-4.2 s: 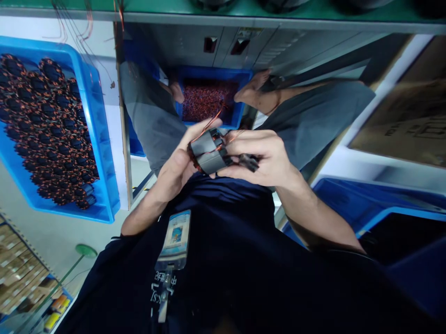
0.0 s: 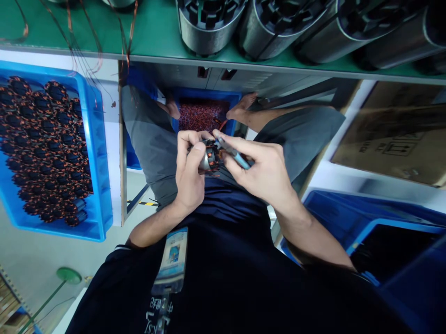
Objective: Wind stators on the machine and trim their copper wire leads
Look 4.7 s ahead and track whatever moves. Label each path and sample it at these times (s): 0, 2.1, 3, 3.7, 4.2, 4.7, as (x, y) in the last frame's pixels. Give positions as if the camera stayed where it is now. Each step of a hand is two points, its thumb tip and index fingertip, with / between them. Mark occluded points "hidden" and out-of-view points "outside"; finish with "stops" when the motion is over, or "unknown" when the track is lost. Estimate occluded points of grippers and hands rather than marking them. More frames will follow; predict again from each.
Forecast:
blue-handled wire cutters: (233, 154) (199, 191) (222, 194) (247, 153) (285, 173) (230, 188)
copper-wound stator: (209, 155) (92, 210) hidden hidden hidden hidden
copper-wound stator: hidden outside outside (201, 180) (208, 170) (182, 154)
left hand: (205, 142)/(198, 151) (100, 213)/(95, 198) unknown
right hand: (226, 155)/(213, 135) (185, 194)/(178, 185) (221, 195)/(205, 178) (210, 160)/(212, 163) (222, 175)/(217, 176) (224, 193)/(207, 180)

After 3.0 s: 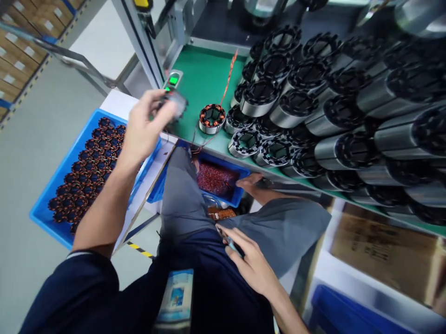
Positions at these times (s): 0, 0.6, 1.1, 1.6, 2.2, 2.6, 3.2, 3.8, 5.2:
blue-handled wire cutters: (231, 243) (259, 209) (281, 228) (243, 233) (247, 236) (234, 206) (232, 191) (254, 223) (258, 230)
copper-wound stator: (174, 104) (223, 220) (230, 214) (215, 197) (220, 207) (220, 194) (215, 196) (226, 209) (231, 211)
left hand: (177, 112)/(170, 102) (236, 238)/(236, 209) (229, 217)/(225, 214) (219, 210)/(216, 201) (231, 218)/(219, 211) (226, 197)/(220, 196) (221, 205)/(225, 197) (227, 213)/(235, 199) (236, 217)/(233, 196)
right hand: (229, 245)/(219, 223) (237, 206)/(235, 209) (242, 217)/(236, 220) (237, 236)/(227, 221) (240, 236)/(231, 232) (229, 208)/(228, 215) (225, 196)/(217, 197) (235, 227)/(232, 215) (249, 229)/(244, 203)

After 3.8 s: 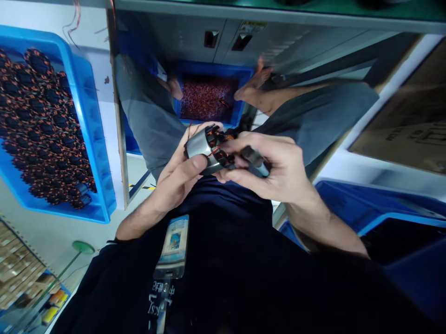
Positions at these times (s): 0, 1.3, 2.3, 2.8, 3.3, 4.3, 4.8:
blue-handled wire cutters: (253, 161) (261, 169) (259, 165) (259, 168) (255, 173) (220, 110) (217, 104)
copper-wound stator: (208, 149) (217, 151) (220, 155) (221, 158) (223, 167) (209, 111) hidden
left hand: (205, 163)/(219, 129) (219, 166)/(215, 125) (216, 148)/(226, 139) (220, 154)/(232, 144) (224, 169)/(233, 152) (204, 89)/(206, 98) unknown
right hand: (223, 175)/(216, 158) (246, 166)/(234, 133) (237, 171)/(233, 136) (241, 168)/(234, 136) (239, 170)/(230, 145) (215, 114)/(210, 109) (214, 108)/(211, 110)

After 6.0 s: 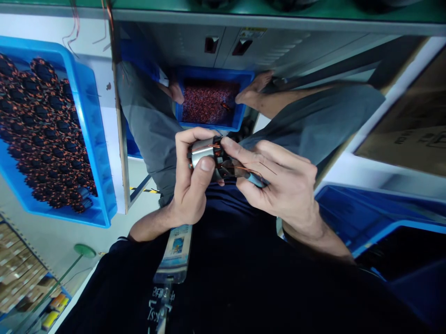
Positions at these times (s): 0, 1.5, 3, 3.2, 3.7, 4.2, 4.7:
blue-handled wire cutters: (249, 175) (221, 132) (301, 160) (327, 191) (284, 142) (239, 182) (244, 191)
copper-wound stator: (208, 156) (95, 203) hidden hidden hidden hidden hidden
copper-wound stator: hidden hidden (195, 169) (201, 176) (205, 156) (197, 151) (202, 161)
left hand: (204, 159)/(213, 138) (106, 202)/(94, 193) (216, 197)/(204, 154) (223, 188)/(216, 158) (197, 166)/(188, 164) (202, 178)/(192, 150) (216, 187)/(208, 156)
right hand: (235, 170)/(217, 144) (213, 144)/(211, 125) (219, 163)/(218, 137) (220, 173)/(223, 177) (221, 156)/(219, 156) (233, 185)/(219, 181) (234, 188)/(212, 187)

